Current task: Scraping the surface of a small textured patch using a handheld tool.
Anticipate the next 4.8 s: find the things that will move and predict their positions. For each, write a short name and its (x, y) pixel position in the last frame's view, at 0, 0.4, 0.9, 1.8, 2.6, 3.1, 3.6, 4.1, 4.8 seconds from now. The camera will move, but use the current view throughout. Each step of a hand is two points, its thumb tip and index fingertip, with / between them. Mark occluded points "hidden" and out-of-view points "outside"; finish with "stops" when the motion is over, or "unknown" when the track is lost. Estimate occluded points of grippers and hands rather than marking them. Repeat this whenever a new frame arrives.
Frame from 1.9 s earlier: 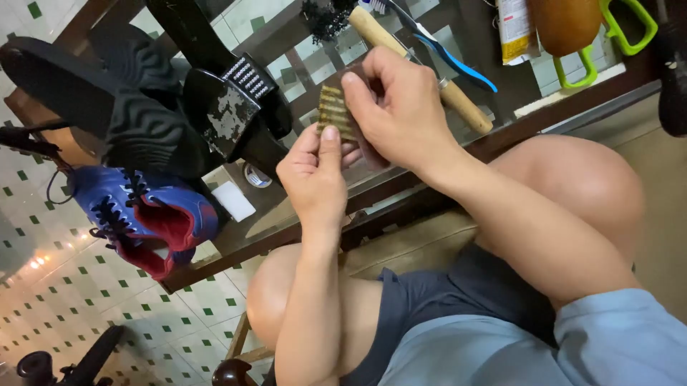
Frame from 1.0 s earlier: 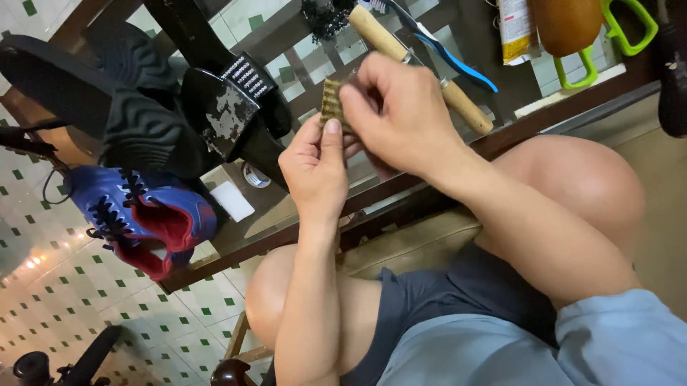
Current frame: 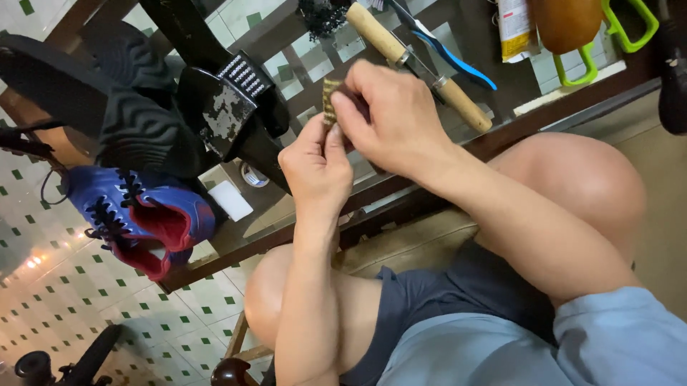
striped rhinestone patch: (331, 99) (333, 115) (355, 127) (353, 128) (334, 94) (333, 106) (337, 111) (343, 113) (331, 104)
folded brown sandpaper: (357, 107) (361, 108) (374, 88) (389, 112) (357, 119) (363, 106) (362, 99) (369, 99) (362, 103)
left hand: (334, 132)/(344, 114) (339, 134)/(345, 115) (357, 139)/(363, 123) (327, 134)/(336, 123) (323, 117)/(329, 112) (337, 123)/(340, 118) (341, 127)/(346, 122) (336, 124)/(340, 119) (336, 120)/(342, 117)
right hand: (344, 100)/(357, 103) (345, 96)/(361, 101) (354, 67)/(361, 71) (377, 119)/(382, 114) (333, 110)/(356, 118) (344, 94)/(362, 95) (344, 81)/(356, 88) (349, 76)/(365, 85) (342, 91)/(359, 96)

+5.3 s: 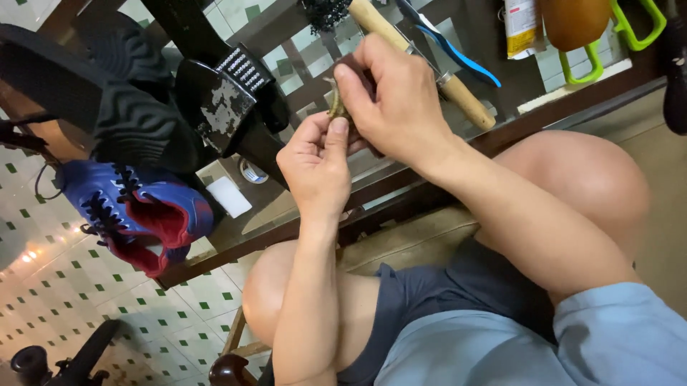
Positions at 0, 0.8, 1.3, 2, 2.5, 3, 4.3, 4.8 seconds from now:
striped rhinestone patch: (336, 104) (341, 102) (342, 103) (344, 100) (343, 97) (316, 84) (352, 78) (322, 106)
folded brown sandpaper: (365, 90) (372, 99) (367, 90) (384, 100) (381, 112) (411, 99) (411, 97) (383, 87)
left hand: (340, 124)/(344, 116) (344, 117)/(350, 113) (345, 117)/(352, 114) (330, 115)/(340, 110) (342, 116)/(350, 110) (328, 131)/(328, 116) (361, 126)/(349, 109) (303, 123)/(304, 114)
right hand: (344, 76)/(359, 82) (353, 90)/(368, 96) (350, 82)/(364, 85) (365, 83)/(375, 92) (363, 100)/(373, 105) (402, 52)/(381, 60) (395, 53)/(377, 74) (374, 84)/(373, 91)

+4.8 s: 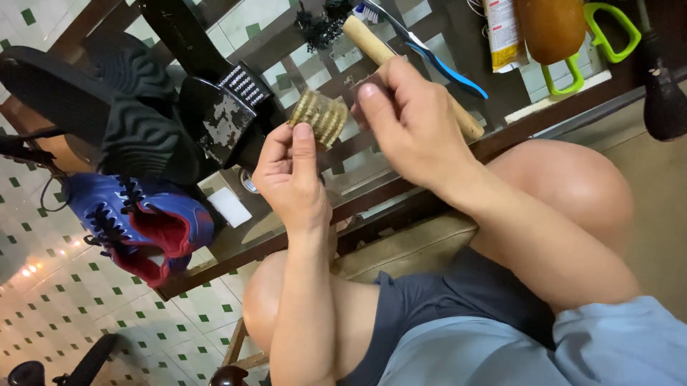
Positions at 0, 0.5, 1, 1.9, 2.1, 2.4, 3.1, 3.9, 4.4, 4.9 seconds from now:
striped rhinestone patch: (320, 117) (337, 93) (335, 112) (333, 105) (329, 103) (333, 116) (342, 106) (349, 119) stops
folded brown sandpaper: (378, 99) (361, 120) (356, 106) (361, 112) (365, 111) (354, 99) (365, 97) (396, 117) (387, 115) (385, 119)
left hand: (302, 133)/(303, 125) (338, 129)/(328, 107) (344, 129)/(344, 119) (341, 129)/(341, 120) (333, 128)/(331, 117) (343, 127)/(344, 116) (352, 125)/(353, 115) (339, 138)/(342, 122) (339, 140)/(343, 132) (339, 137)/(347, 138)
right hand: (369, 96)/(369, 102) (344, 107)/(356, 108) (345, 95)/(357, 98) (346, 102)/(361, 104) (348, 101)/(362, 113) (340, 89)/(351, 93) (348, 83)/(360, 93) (379, 81)/(375, 86) (372, 81)/(375, 89) (369, 87)/(372, 94)

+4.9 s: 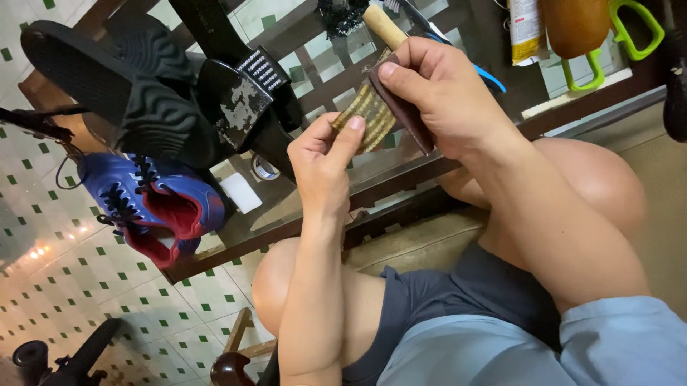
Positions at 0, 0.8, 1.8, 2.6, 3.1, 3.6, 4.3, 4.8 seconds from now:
striped rhinestone patch: (369, 109) (372, 108) (377, 112) (371, 98) (365, 107) (396, 56) (379, 91) (374, 100)
folded brown sandpaper: (403, 107) (406, 102) (410, 102) (402, 106) (400, 119) (431, 77) (414, 97) (412, 107)
left hand: (354, 124)/(362, 126) (364, 134)/(368, 126) (365, 133)/(368, 119) (356, 121)/(352, 108) (342, 119)/(344, 116) (315, 112)/(322, 118) (365, 90)/(356, 89) (363, 119)/(354, 94)
right hand: (388, 73)/(391, 81) (391, 67)/(391, 77) (396, 66)/(399, 75) (396, 68)/(401, 73) (390, 81)/(396, 88) (441, 28)/(435, 45) (407, 51)/(412, 66) (403, 64)/(405, 73)

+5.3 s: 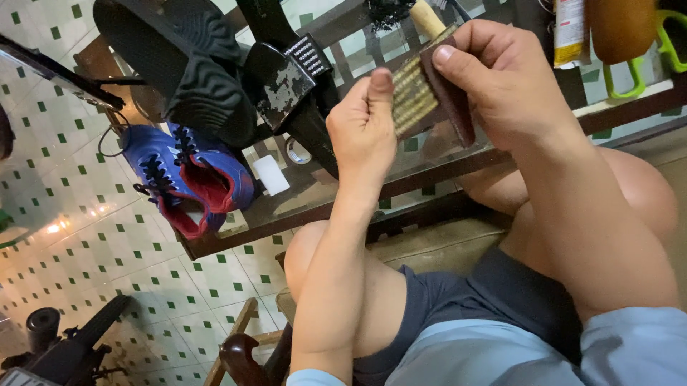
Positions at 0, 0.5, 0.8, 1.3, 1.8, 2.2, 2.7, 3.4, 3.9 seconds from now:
striped rhinestone patch: (416, 88) (419, 83) (422, 84) (419, 85) (424, 76) stops
left hand: (381, 77)/(395, 106) (420, 104)/(411, 90) (409, 85)/(417, 96) (435, 117)/(417, 95) (422, 88)/(425, 99) (423, 96)/(424, 95) (434, 106)/(425, 97) (414, 88)/(425, 94) (416, 88)/(424, 95)
right hand: (442, 55)/(440, 63) (453, 46)/(454, 59) (449, 53)/(450, 63) (452, 51)/(452, 61) (460, 43)/(461, 56) (460, 45)/(460, 55) stops

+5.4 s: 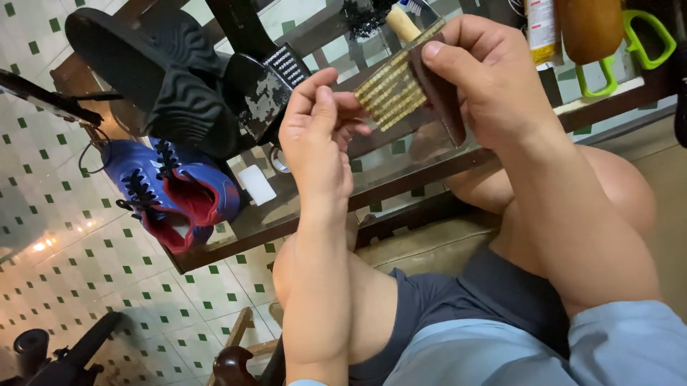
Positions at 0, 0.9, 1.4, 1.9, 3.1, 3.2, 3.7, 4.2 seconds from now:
striped rhinestone patch: (396, 86) (352, 86) (360, 77) (363, 80) (364, 79) (365, 78) (358, 73) (359, 78)
folded brown sandpaper: (439, 91) (415, 94) (411, 93) (415, 103) (426, 92) (428, 97) (403, 102) (411, 100)
left hand: (320, 92)/(330, 73) (344, 107)/(336, 86) (373, 104)/(354, 82) (371, 107)/(348, 86) (366, 103)/(339, 86) (367, 103)/(339, 81) (374, 107)/(344, 81) (372, 109)/(342, 86)
right hand: (435, 53)/(433, 60) (405, 88)/(417, 99) (397, 65)/(405, 87) (400, 89)/(414, 99) (431, 56)/(428, 73) (432, 65)/(428, 79) (393, 81)/(406, 85) (403, 80)/(417, 87)

